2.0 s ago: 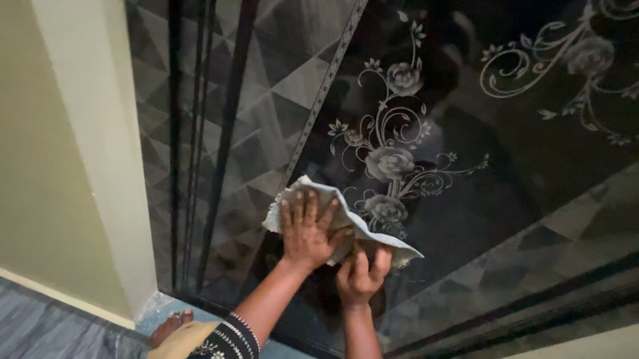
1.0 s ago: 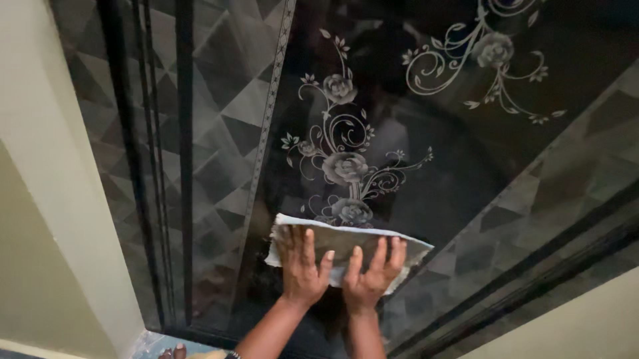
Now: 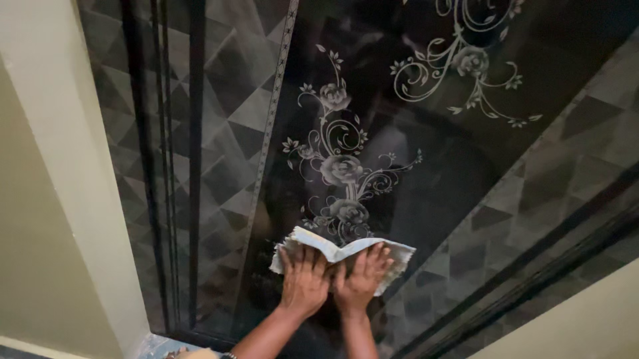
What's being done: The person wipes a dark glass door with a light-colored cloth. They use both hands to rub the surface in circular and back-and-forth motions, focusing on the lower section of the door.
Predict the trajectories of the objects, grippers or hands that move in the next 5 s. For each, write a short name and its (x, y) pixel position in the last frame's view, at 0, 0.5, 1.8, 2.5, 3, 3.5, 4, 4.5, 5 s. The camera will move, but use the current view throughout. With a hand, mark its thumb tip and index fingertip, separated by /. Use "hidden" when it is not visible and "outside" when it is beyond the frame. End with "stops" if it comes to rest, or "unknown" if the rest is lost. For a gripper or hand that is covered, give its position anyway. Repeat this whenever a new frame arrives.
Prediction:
light grey-blue cloth: (340, 260) (375, 269) (284, 243) (326, 253) (405, 276) (409, 283) (331, 238) (255, 226) (301, 224)
left hand: (330, 273)/(323, 248) (359, 286)/(361, 261) (265, 241)/(257, 221) (312, 255)/(288, 237) (372, 297)/(369, 274) (377, 301)/(372, 278) (309, 232)/(288, 203) (236, 215)/(207, 195) (271, 220)/(259, 206)
right hand: (343, 261)/(369, 243) (380, 263)/(417, 256) (282, 258)/(301, 240) (339, 254)/(356, 236) (425, 273)/(447, 262) (424, 280)/(458, 284) (335, 255)/(366, 239) (270, 261)/(280, 234) (320, 246)/(341, 220)

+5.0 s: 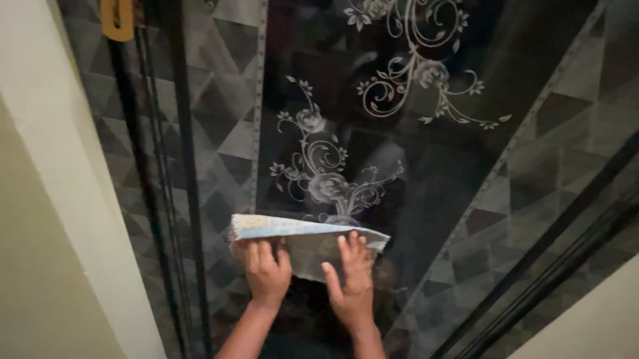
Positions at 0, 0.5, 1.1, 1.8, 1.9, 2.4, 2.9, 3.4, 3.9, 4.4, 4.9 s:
light grey-blue cloth: (308, 246) (377, 246) (380, 225) (336, 232) (347, 225) (447, 200) (434, 230) (473, 219) (537, 259) (455, 230) (365, 182)
left hand: (281, 245)/(268, 233) (387, 247)/(362, 216) (396, 237)/(387, 186) (369, 237)/(327, 193) (383, 232)/(341, 184) (496, 225)/(464, 156) (462, 251)/(466, 201) (502, 238)/(506, 184) (546, 280)/(597, 251) (465, 255)/(503, 220) (380, 191)/(394, 145)
right hand: (326, 266)/(343, 239) (408, 267)/(434, 242) (405, 264)/(436, 236) (366, 272)/(386, 236) (375, 270)/(399, 234) (481, 278)/(519, 258) (457, 269)/(474, 249) (479, 275)/(510, 253) (536, 292)/(563, 290) (456, 262)/(484, 254) (366, 253)/(391, 221)

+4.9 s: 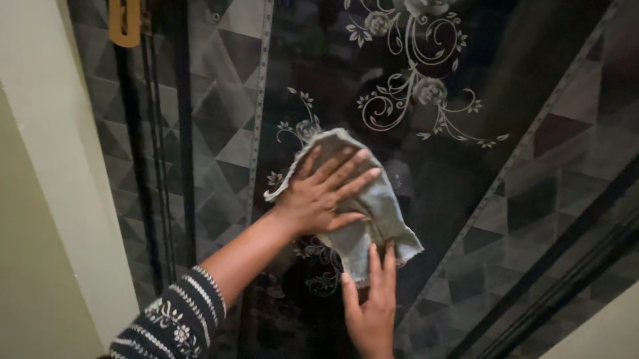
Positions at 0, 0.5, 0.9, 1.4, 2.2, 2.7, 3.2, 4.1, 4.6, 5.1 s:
light grey-blue cloth: (349, 204) (294, 219) (260, 165) (260, 191) (397, 219) (363, 248) (407, 213) (433, 183) (440, 267) (474, 217)
left hand: (364, 215)/(377, 172) (298, 236)/(317, 203) (279, 171)/(262, 116) (287, 188)/(250, 148) (421, 229)/(420, 180) (351, 246)/(347, 210) (350, 265)/(353, 236) (362, 280)/(361, 258) (370, 301)/(369, 270) (378, 310)/(376, 271)
right hand: (347, 275)/(372, 245) (304, 273)/(328, 246) (284, 271)/(309, 236) (338, 266)/(363, 237) (432, 282)/(447, 268) (361, 263)/(384, 248) (372, 184)/(420, 183) (388, 172)/(431, 129) (415, 238)/(469, 228) (425, 197)/(476, 163)

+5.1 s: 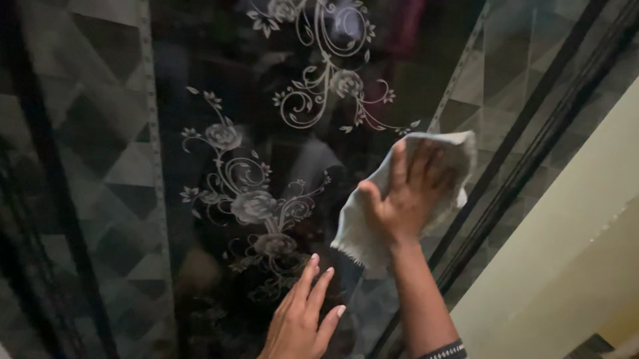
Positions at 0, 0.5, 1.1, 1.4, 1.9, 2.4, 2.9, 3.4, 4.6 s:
light grey-blue cloth: (407, 197) (462, 221) (369, 253) (319, 231) (318, 269) (247, 225) (242, 225) (162, 226) outside
left hand: (338, 309)/(327, 270) (346, 320)/(336, 282) (337, 330)/(334, 295) (310, 312)/(302, 284) (304, 315)/(294, 287) (235, 287)/(203, 267) (234, 277)/(199, 253) (137, 270)/(97, 259) (6, 312)/outside
right hand: (361, 186)/(401, 147) (442, 195)/(486, 182) (333, 233)/(374, 221) (263, 232)/(300, 199) (281, 259)/(317, 235) (198, 229)/(222, 188) (234, 214)/(239, 194) (117, 233)/(119, 190) outside

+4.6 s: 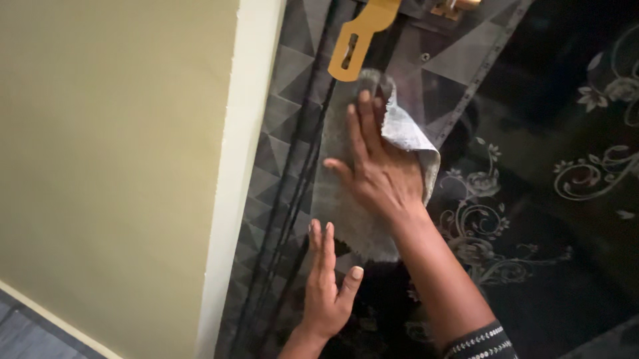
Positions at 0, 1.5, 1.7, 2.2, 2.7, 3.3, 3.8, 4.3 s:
light grey-blue cloth: (371, 170) (390, 212) (382, 249) (459, 283) (439, 318) (505, 356) (542, 339) outside
left hand: (359, 267)/(327, 224) (361, 269)/(330, 242) (372, 287)/(345, 264) (441, 328)/(413, 285) (435, 340)/(399, 305) outside/(465, 353) outside/(472, 340) outside
right hand: (328, 162)/(356, 104) (345, 202)/(377, 161) (346, 245)/(366, 209) (430, 265)/(476, 244) (413, 310)/(445, 295) (503, 337)/(563, 345) (519, 311)/(595, 310) outside

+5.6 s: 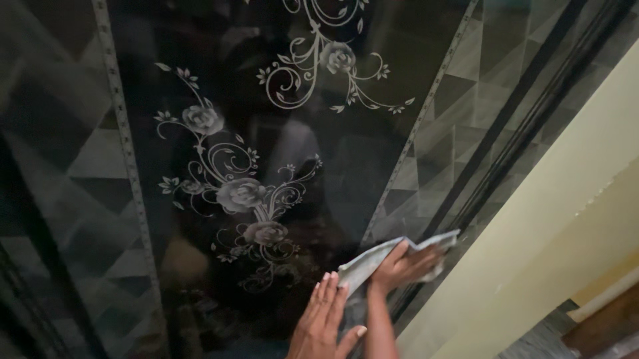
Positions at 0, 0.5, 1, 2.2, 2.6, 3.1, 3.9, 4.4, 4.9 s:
light grey-blue cloth: (394, 267) (315, 237) (315, 252) (206, 291) (152, 265) (83, 304) (4, 301) (78, 319) (188, 268)
left hand: (360, 331)/(341, 283) (333, 319)/(318, 286) (309, 300)/(283, 266) (198, 298)/(170, 282) (151, 269)/(94, 256) (77, 291)/(20, 282) outside (79, 300)/(16, 317) (208, 264)/(161, 246)
right hand: (404, 243)/(436, 244) (301, 223)/(348, 202) (318, 239)/(353, 230) (206, 298)/(219, 276) (166, 294)/(190, 260) (114, 334)/(118, 302) (70, 343)/(75, 303) (124, 307)/(132, 298) (219, 257)/(231, 237)

